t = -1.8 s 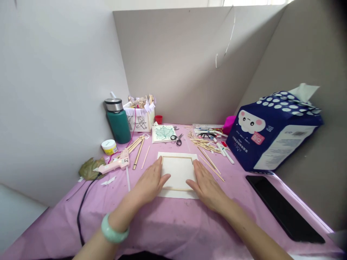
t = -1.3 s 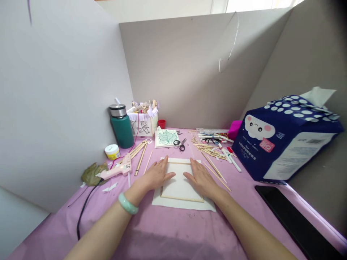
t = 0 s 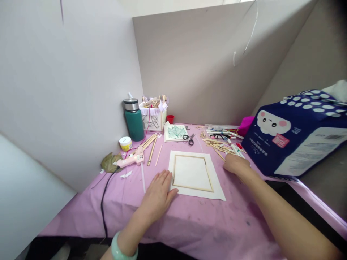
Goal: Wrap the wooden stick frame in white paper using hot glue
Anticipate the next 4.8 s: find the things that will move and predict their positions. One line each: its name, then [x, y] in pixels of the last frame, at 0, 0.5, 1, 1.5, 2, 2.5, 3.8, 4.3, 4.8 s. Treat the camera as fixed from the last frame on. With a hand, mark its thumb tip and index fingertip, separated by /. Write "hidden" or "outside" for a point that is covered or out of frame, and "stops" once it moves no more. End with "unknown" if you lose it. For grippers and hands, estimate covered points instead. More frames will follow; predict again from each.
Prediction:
pink hot glue gun: [134, 158] [134, 158] [134, 158] [134, 158] [136, 156] [129, 146] hidden [252, 200] [242, 185]
pair of thin wooden sticks: [224, 159] [225, 161] [175, 151] [156, 156] stops
left hand: [175, 190]/[174, 174] [176, 190]/[174, 177] [176, 190]/[174, 177] [174, 189]/[174, 176] [139, 165]/[142, 159] [126, 153]/[126, 150] unknown

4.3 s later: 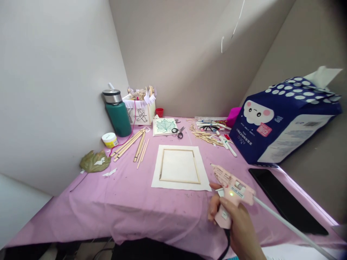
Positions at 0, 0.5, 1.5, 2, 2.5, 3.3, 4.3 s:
pink hot glue gun: [233, 190] [224, 175] [231, 168] [231, 168] [231, 168] [227, 178] [227, 171]
right hand: [218, 195]/[209, 186] [217, 182]/[219, 184] [201, 179]/[198, 183] [203, 181]/[200, 184] [201, 181]/[200, 185] [229, 188]/[235, 181] [219, 177]/[224, 182]

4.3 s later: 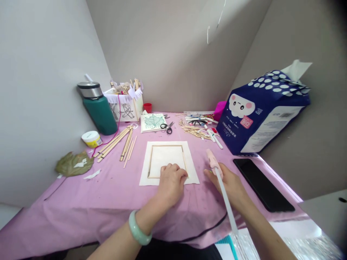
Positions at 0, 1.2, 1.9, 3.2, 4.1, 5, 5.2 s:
pink hot glue gun: [214, 164] [210, 168] [224, 182] stops
right hand: [206, 170]/[211, 174] [213, 174]/[216, 167] [191, 173]/[187, 177] [189, 176]/[189, 178] [190, 176]/[188, 177] [190, 176]/[187, 176] [194, 173]/[189, 173]

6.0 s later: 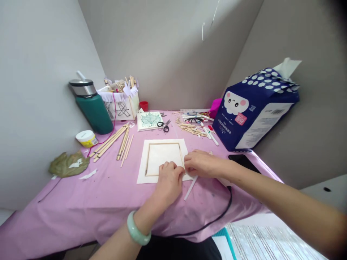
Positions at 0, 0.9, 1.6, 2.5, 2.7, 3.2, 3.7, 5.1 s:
pink hot glue gun: [222, 181] [208, 167] [239, 155] [166, 180] [160, 177] [156, 176] [155, 176] [184, 178]
left hand: [180, 173]/[184, 174] [180, 175]/[183, 174] [144, 180]/[147, 181] [139, 179]/[143, 178] [138, 179]/[142, 180] stops
right hand: [190, 170]/[192, 174] [197, 150]/[195, 148] [232, 173]/[229, 161] [163, 181]/[157, 197] [158, 178]/[155, 194] [154, 176]/[153, 194] [152, 176]/[152, 195] [179, 177]/[178, 196]

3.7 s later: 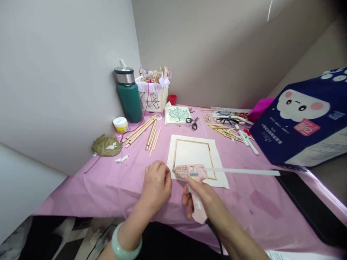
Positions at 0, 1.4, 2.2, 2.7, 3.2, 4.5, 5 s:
pink hot glue gun: [194, 176] [222, 185] [244, 191] [248, 194] [215, 172] [139, 138] [139, 138]
left hand: [167, 173]/[170, 175] [168, 173]/[170, 176] [169, 173]/[170, 175] [169, 173]/[171, 175] [196, 188]/[196, 187] [189, 181]/[188, 175] [187, 175]/[186, 177]
right hand: [186, 174]/[184, 194] [217, 182]/[212, 203] [238, 189]/[234, 209] [241, 192]/[237, 213] [214, 174]/[198, 173] [212, 184]/[212, 188] [214, 178]/[213, 183]

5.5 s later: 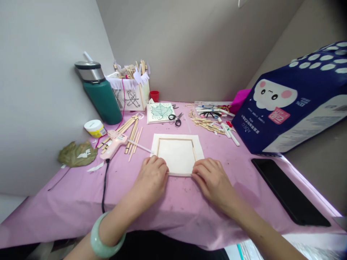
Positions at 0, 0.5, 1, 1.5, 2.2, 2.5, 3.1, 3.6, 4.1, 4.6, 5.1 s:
left hand: [166, 171]/[168, 176] [164, 169]/[165, 169] [178, 198]/[181, 183] [179, 194]/[177, 176] [180, 190]/[177, 174] [179, 189]/[177, 173] [171, 184]/[169, 174] [153, 175]/[158, 167] [162, 173]/[162, 177] [167, 177]/[169, 173] [173, 178]/[176, 177]
right hand: [195, 173]/[194, 176] [194, 169]/[193, 174] [194, 169]/[194, 174] [194, 169]/[194, 174] [187, 203]/[183, 183] [186, 199]/[183, 177] [184, 182]/[182, 176] [180, 178]/[180, 177] [175, 173]/[175, 176] [204, 170]/[203, 170] [195, 173]/[193, 176]

